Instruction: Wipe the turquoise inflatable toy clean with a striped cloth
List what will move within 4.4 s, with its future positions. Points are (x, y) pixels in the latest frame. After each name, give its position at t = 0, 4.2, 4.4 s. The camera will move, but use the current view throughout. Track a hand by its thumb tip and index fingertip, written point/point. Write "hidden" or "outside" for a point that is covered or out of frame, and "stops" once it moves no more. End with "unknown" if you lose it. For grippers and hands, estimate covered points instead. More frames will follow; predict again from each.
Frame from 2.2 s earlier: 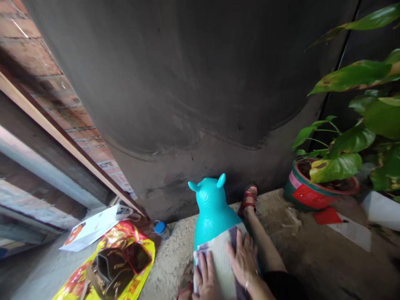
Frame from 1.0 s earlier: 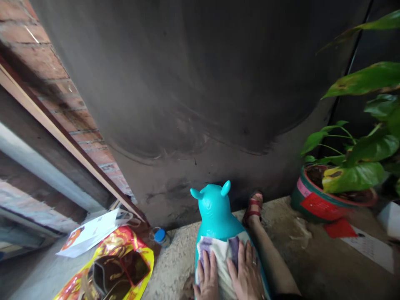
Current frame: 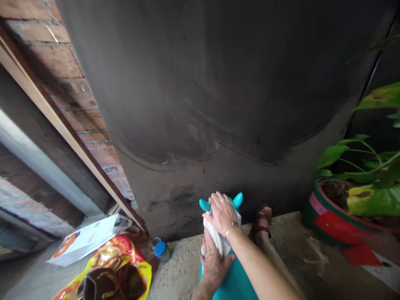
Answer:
white and purple striped cloth: (220, 233) outside outside
right hand: (204, 213)/(207, 198) (270, 291)/(271, 294) (265, 257)/(262, 259)

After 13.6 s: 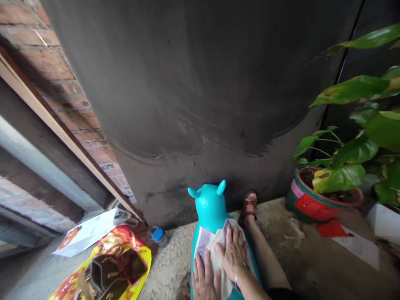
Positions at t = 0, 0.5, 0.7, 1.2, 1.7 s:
white and purple striped cloth: (217, 255) (222, 276) (216, 263) (224, 281) (223, 287)
right hand: (221, 246)/(230, 228) (229, 221)/(234, 216) (223, 260)/(228, 240) (233, 298)/(237, 273) (230, 295)/(236, 268)

